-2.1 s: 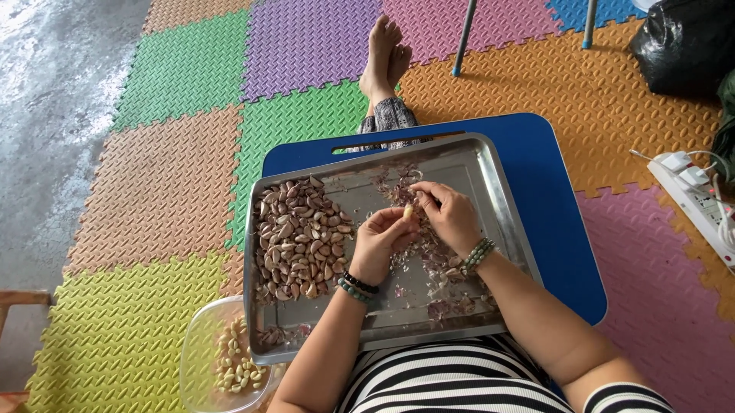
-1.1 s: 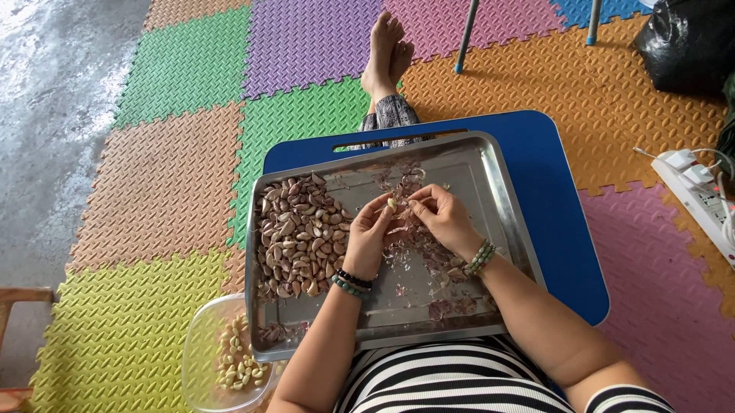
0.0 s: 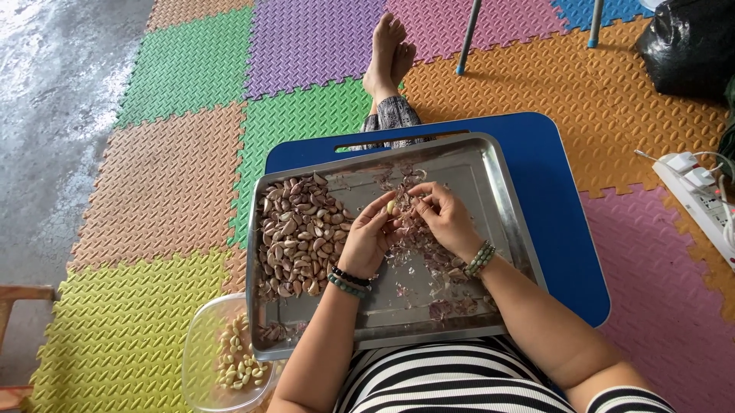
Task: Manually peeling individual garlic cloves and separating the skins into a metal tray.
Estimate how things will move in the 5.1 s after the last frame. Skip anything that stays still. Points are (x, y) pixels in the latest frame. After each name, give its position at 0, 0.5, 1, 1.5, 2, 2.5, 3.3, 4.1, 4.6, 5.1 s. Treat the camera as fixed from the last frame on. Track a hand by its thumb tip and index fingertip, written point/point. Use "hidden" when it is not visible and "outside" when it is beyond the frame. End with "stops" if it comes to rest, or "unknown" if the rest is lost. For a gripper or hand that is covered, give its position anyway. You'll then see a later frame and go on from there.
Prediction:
left hand: (383, 209)/(389, 193) (213, 263)/(208, 257) (284, 260)/(285, 255) (346, 278)/(340, 282) (398, 195)/(401, 194) (395, 208)/(399, 202) (395, 210)/(397, 203) (396, 211)/(396, 205) (392, 205)/(395, 198) (390, 203)/(400, 195)

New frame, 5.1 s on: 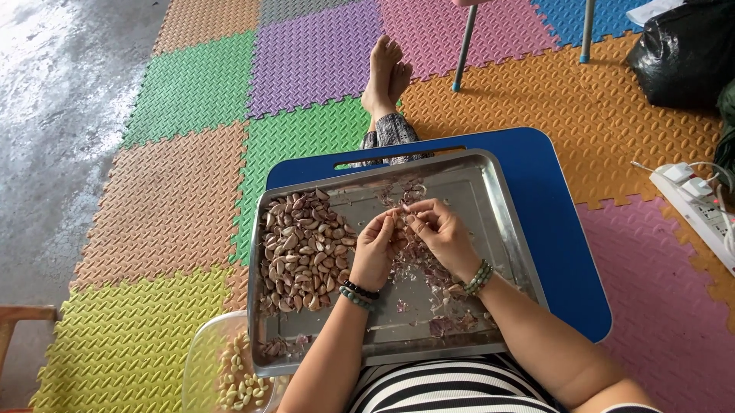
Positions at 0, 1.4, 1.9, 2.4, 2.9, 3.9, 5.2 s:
left hand: (389, 216)/(398, 209) (391, 221)/(395, 211) (404, 224)/(400, 213) (375, 213)/(383, 204) (387, 218)/(389, 212) (390, 219)/(389, 216) (379, 212)/(388, 209)
right hand: (409, 218)/(409, 209) (411, 217)/(402, 214) (409, 220)/(403, 216) (411, 218)/(403, 214) (408, 218)/(405, 208) (408, 219)/(401, 216) (422, 209)/(414, 206)

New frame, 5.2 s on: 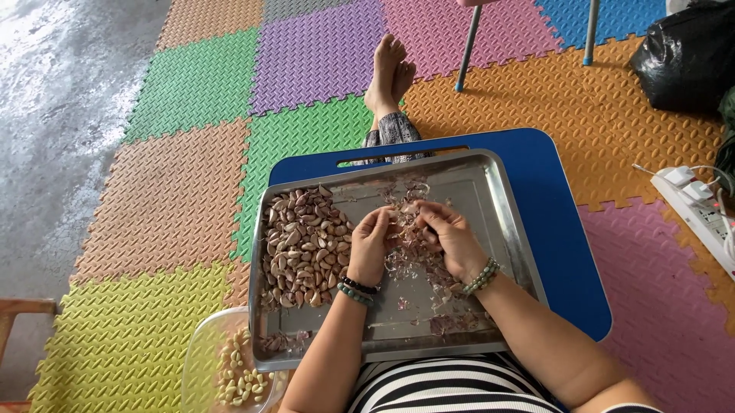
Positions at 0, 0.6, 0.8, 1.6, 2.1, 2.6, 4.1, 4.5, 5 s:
left hand: (383, 211)/(392, 207) (394, 216)/(396, 211) (395, 217)/(397, 214) (395, 219)/(397, 215) (396, 218)/(399, 213) (395, 218)/(396, 215) (397, 218)/(398, 214) (395, 215)/(395, 212) (403, 223)/(399, 221)
right hand: (426, 208)/(418, 204) (410, 223)/(402, 211) (411, 221)/(402, 213) (410, 220)/(402, 213) (415, 218)/(407, 213) (410, 221)/(402, 217) (420, 213)/(415, 207) (412, 213)/(407, 214) (410, 216)/(407, 214)

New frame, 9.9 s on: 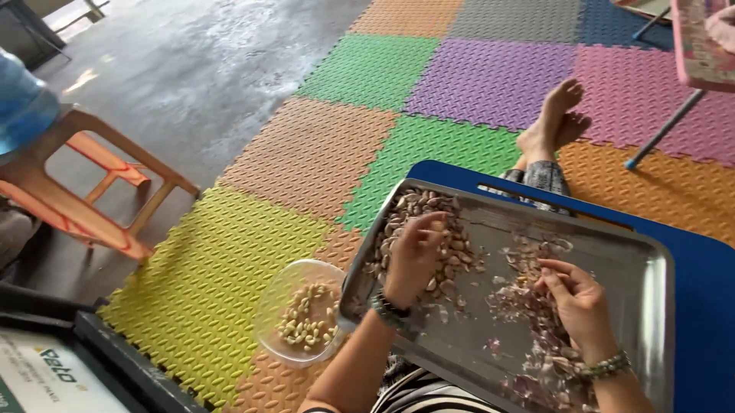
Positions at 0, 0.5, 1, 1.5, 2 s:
left hand: (439, 237)/(443, 217) (327, 251)/(325, 241) (463, 239)/(459, 243) (492, 254)/(490, 250) (520, 252)/(524, 243)
right hand: (547, 276)/(541, 263) (539, 268)/(535, 263) (535, 267)/(530, 261) (547, 265)/(545, 252) (550, 260)/(545, 248)

